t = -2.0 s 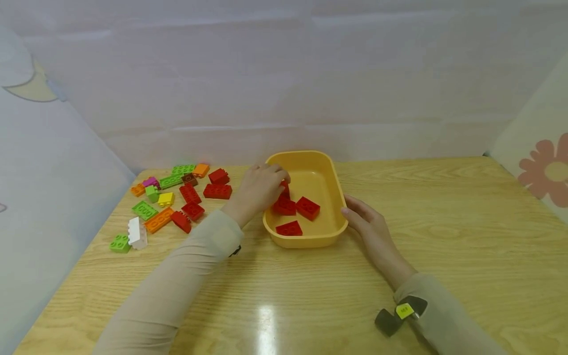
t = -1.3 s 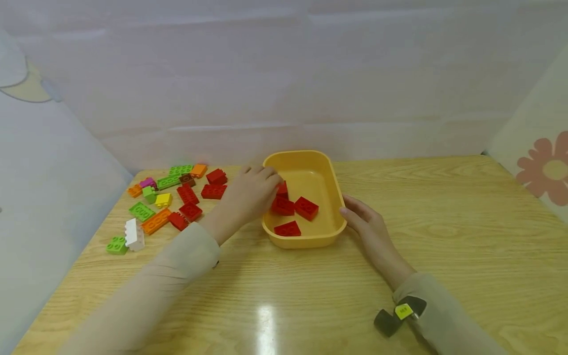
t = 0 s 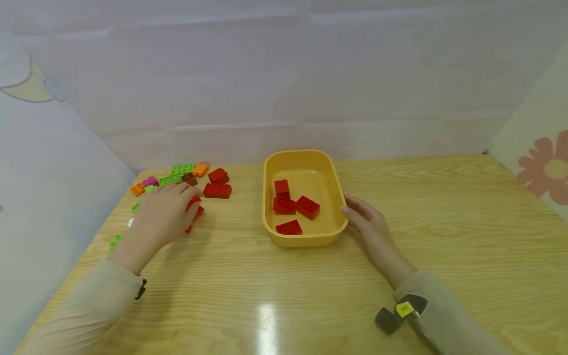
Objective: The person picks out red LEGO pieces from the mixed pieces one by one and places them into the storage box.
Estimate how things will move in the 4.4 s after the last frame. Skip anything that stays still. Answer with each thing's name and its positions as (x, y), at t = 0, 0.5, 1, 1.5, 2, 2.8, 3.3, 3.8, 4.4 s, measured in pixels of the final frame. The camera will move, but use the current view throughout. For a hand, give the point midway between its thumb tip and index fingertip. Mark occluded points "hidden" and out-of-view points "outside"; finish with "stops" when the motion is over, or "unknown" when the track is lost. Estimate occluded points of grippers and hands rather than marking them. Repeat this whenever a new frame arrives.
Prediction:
red LEGO brick: (188, 229) (188, 229) (181, 220) (181, 219) (180, 216) (200, 213) (218, 205) (240, 190) (280, 185)
left hand: (205, 202) (192, 217) (192, 223) (193, 223) (191, 218) (212, 215) (230, 207) (253, 191) (292, 184)

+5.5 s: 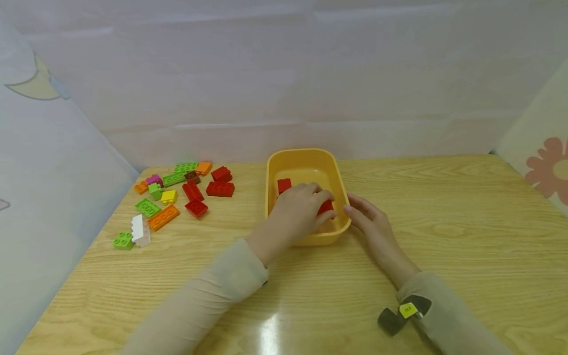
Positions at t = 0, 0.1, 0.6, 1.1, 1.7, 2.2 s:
red LEGO brick: (325, 206) (329, 209) (332, 213) (330, 222) stops
left hand: (340, 209) (343, 211) (347, 218) (346, 212) (333, 202) (306, 182)

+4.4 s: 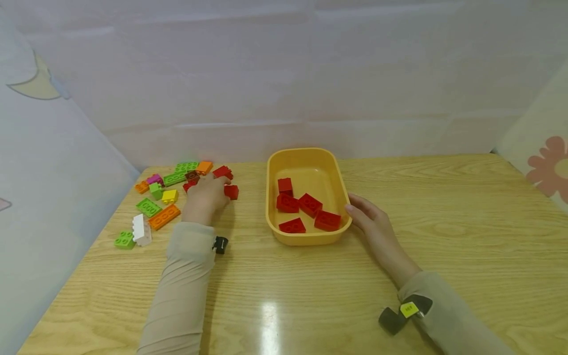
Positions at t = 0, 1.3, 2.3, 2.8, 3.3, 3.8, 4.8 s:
long red LEGO brick: (230, 192) (237, 176) (259, 163) (277, 165) (284, 170) (298, 172) (321, 188)
left hand: (233, 192) (240, 179) (262, 164) (280, 166) (292, 171) (304, 175) (323, 188)

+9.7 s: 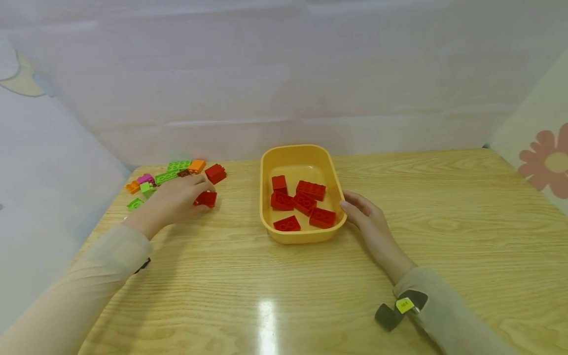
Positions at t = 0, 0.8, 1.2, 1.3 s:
red sloped LEGO brick: (206, 199) (238, 168) (252, 157) (256, 155)
left hand: (216, 202) (249, 170) (262, 158) (266, 156)

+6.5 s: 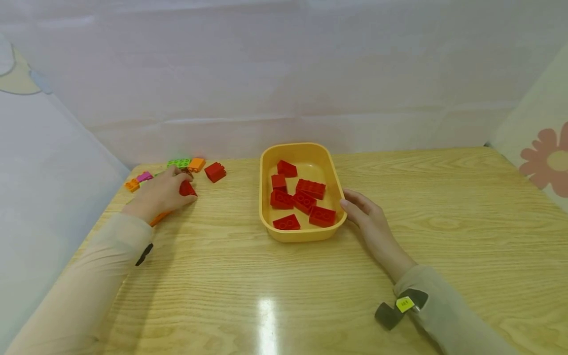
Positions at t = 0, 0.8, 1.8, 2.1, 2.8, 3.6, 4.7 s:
long red LEGO brick: (187, 188) (191, 189) (204, 177) (221, 173) (259, 167) (289, 179) (294, 184)
left hand: (198, 190) (201, 190) (215, 179) (233, 174) (272, 167) (303, 180) (307, 186)

